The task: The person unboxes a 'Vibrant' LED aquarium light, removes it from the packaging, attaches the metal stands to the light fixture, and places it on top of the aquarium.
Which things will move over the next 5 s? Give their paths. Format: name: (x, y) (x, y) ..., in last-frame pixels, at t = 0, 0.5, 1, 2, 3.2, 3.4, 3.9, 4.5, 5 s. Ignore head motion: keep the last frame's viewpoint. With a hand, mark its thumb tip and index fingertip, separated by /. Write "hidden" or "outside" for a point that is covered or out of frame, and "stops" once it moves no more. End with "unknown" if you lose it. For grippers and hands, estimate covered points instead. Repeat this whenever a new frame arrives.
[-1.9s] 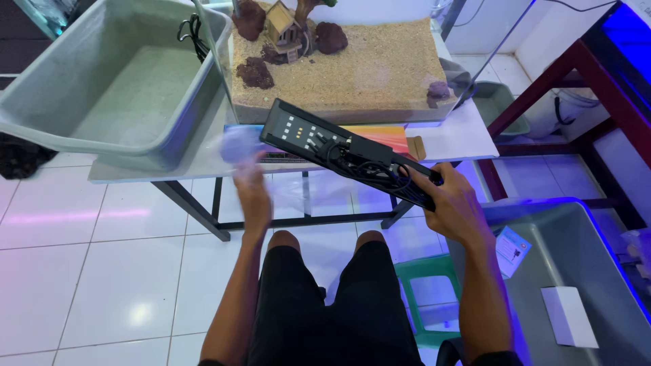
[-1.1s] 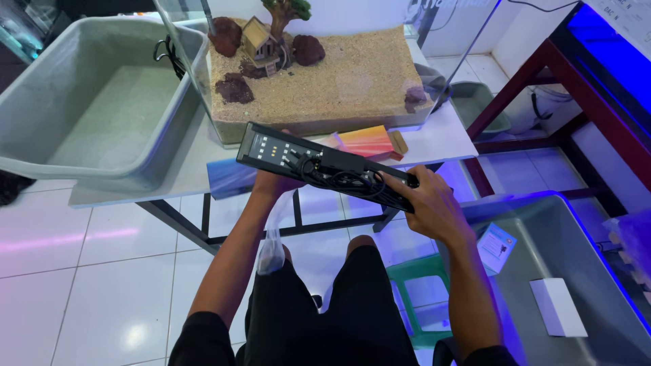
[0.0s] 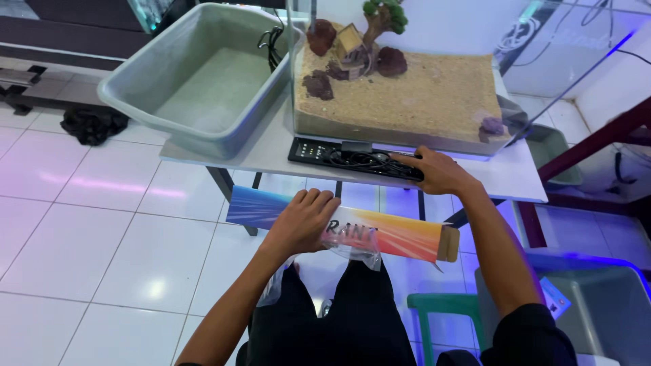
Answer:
long colorful Vibrant box: (341, 226) (337, 227) (342, 222) (415, 165) (405, 215) (391, 215) (361, 206) stops
clear plastic wrap: (341, 242) (336, 244) (339, 238) (401, 229) (470, 157) (459, 157) (417, 150) (428, 151) (431, 158)
left hand: (331, 239)/(338, 202) (325, 243)/(331, 203) (328, 240)/(332, 197) (410, 218)/(370, 160) (394, 237)/(385, 196) (378, 232)/(372, 200) (352, 229)/(337, 198) (344, 228)/(324, 200) (341, 226)/(325, 202)
right hand: (409, 183)/(391, 157) (399, 187)/(391, 159) (398, 181)/(396, 155) (416, 238)/(431, 203) (512, 151)/(494, 145) (483, 177)/(482, 127) (429, 179)/(422, 178) (436, 162)/(439, 148) (441, 179)/(438, 150)

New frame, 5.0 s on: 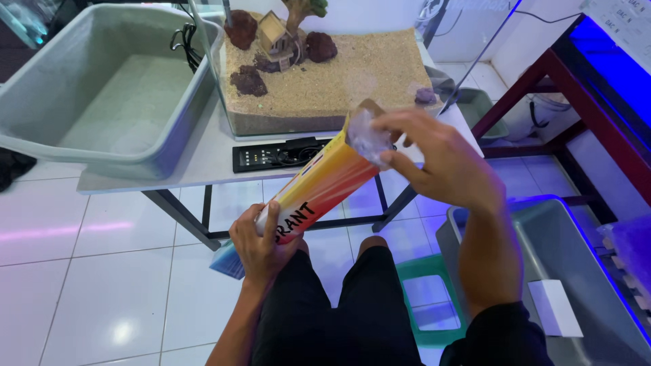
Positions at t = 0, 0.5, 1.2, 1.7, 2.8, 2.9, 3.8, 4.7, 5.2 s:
long colorful Vibrant box: (307, 198) (305, 199) (299, 211) (301, 202) (311, 203) (314, 205) (463, 227) (574, 355) (577, 355)
clear plastic wrap: (368, 137) (349, 159) hidden hidden hidden hidden hidden hidden hidden
left hand: (299, 222)/(275, 202) (295, 224)/(268, 203) (290, 237)/(269, 203) (294, 228)/(272, 200) (302, 228)/(284, 204) (305, 230)/(284, 206) (424, 235)/(435, 196) (528, 337)/(565, 315) (528, 355)/(552, 316)
right hand: (382, 157)/(374, 129) (356, 204)/(350, 174) (366, 205)/(352, 161) (354, 171)/(355, 159) (376, 172)/(362, 151) (376, 177)/(358, 157) (577, 251)/(602, 239) outside (576, 342)/(595, 335)

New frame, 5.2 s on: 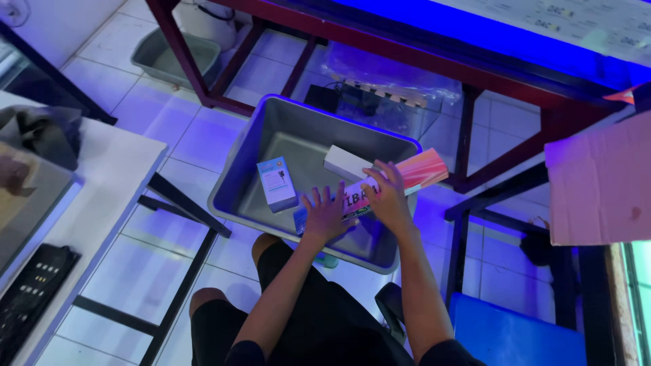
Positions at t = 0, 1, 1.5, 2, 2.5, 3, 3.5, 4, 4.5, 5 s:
long colorful Vibrant box: (371, 191) (359, 184) stops
left hand: (356, 224)/(342, 183) (258, 209)/(239, 184) (187, 243)/(156, 225) (97, 324)/(56, 316) outside/(39, 365) outside outside outside (142, 287)/(169, 244) (219, 232)/(244, 202)
right hand: (363, 186)/(364, 170) (260, 209)/(259, 175) (194, 248)/(180, 215) (107, 329)/(81, 300) outside outside outside (139, 335)/(51, 338) (225, 290)/(163, 269) (246, 280)/(239, 222)

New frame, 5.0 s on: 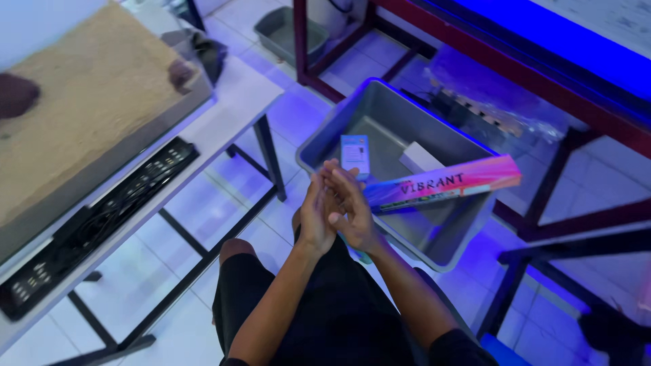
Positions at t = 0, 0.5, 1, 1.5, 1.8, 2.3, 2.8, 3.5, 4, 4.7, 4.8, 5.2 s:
small white cardboard box: (420, 159) (420, 159) (416, 161) (412, 158) (394, 146) (318, 165) (215, 222) (115, 305) (98, 336) (85, 319) (87, 314) (104, 328)
metal wire stand with black clip: hidden hidden hidden hidden hidden hidden hidden hidden hidden (75, 325) (77, 318) (91, 332)
left hand: (314, 173)/(337, 159) (392, 172)/(400, 165) (402, 164)/(399, 159) (388, 156)/(388, 152) (380, 152)/(369, 134) (314, 171)/(296, 142) (201, 240)/(183, 212) (33, 365)/(39, 340) (48, 361)/(12, 365) outside (81, 362)/outside (128, 363)/(67, 313)
right hand: (327, 219)/(334, 169) (392, 196)/(408, 162) (407, 167)/(417, 149) (407, 166)/(419, 148) (397, 164)/(402, 128) (333, 182)/(319, 145) (233, 233)/(192, 211) (130, 323)/(81, 291) (125, 350)/(83, 346) (102, 339)/(71, 292) (105, 337)/(78, 280) (133, 365)/(85, 303)

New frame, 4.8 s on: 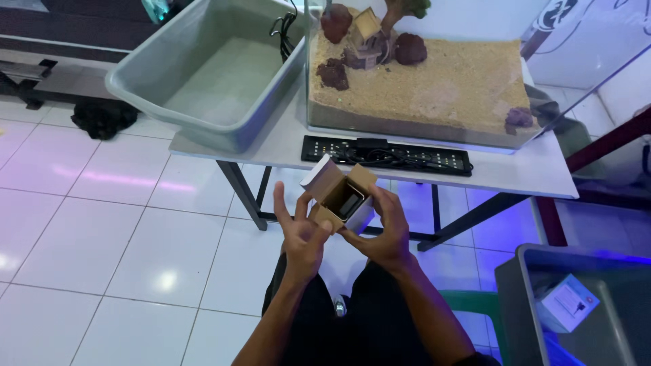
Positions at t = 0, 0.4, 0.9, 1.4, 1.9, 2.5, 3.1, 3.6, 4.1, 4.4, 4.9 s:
small white cardboard box: (346, 203) (347, 221) (335, 228) (330, 237) (323, 234) (333, 231) (331, 243) (331, 246) (323, 235) (341, 219) (345, 208)
metal wire stand with black clip: (349, 202) (352, 219) (355, 231) (359, 241) (402, 221) (399, 290) (374, 297) (378, 291) (398, 242) (437, 249) (433, 253)
metal wire stand with black clip: hidden hidden hidden hidden hidden hidden hidden hidden (380, 218) (414, 228) (413, 237)
left hand: (332, 227)/(277, 184) (347, 257)/(348, 195) (348, 254)/(354, 193) (341, 250)/(356, 207) (326, 243)/(342, 206) (343, 246)/(349, 202) (348, 265)/(352, 216) (348, 268)/(351, 218) (346, 239)/(350, 201) (335, 210)/(348, 183) (322, 189)/(344, 170)
right hand: (339, 226)/(373, 185) (352, 264)/(367, 202) (351, 251)/(340, 228) (358, 262)/(353, 242) (434, 237)/(414, 226) (356, 265)/(335, 232) (341, 277)/(363, 272) (361, 270)/(348, 264) (446, 208)/(424, 213) (485, 209)/(466, 215) (463, 216)/(450, 203)

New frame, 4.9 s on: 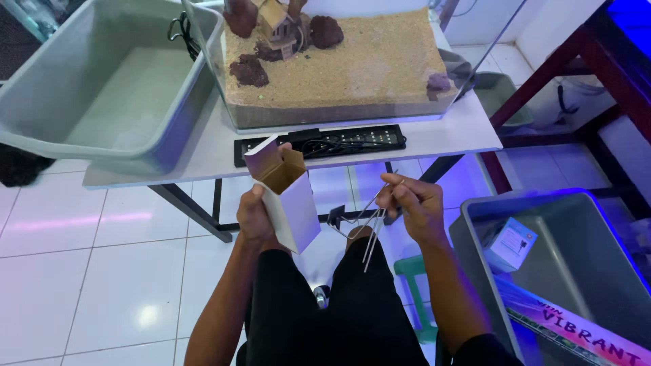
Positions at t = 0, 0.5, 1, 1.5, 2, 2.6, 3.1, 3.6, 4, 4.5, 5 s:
small white cardboard box: (289, 203) (311, 214) (305, 233) (309, 238) (311, 239) (313, 241) (325, 217) (392, 209) (465, 228) (554, 274) (572, 275)
metal wire stand with black clip: (377, 229) (369, 232) (370, 234) (364, 235) (359, 239) (348, 246) (363, 238) (415, 239) (484, 267) (572, 327) (611, 351)
metal wire stand with black clip: (356, 218) (366, 216) (376, 244) (371, 247) (365, 252) (351, 256) (369, 244) (419, 248) (486, 277) (571, 334) (610, 359)
left hand: (260, 190)/(280, 166) (312, 194)/(312, 165) (322, 227)/(338, 180) (318, 223)/(339, 183) (303, 210)/(329, 181) (280, 187)/(311, 209) (271, 181)/(322, 165) (358, 176)/(395, 154) (452, 186)/(476, 178) (554, 235)/(567, 228) (589, 288)/(582, 246)
right hand: (397, 187)/(385, 177) (361, 203)/(352, 170) (353, 209)/(335, 195) (349, 216)/(331, 205) (345, 216)/(326, 203) (334, 220)/(321, 210) (358, 204)/(349, 177) (418, 208)/(412, 187) (495, 236)/(491, 216) (590, 298)/(590, 279) (640, 330)/(641, 313)

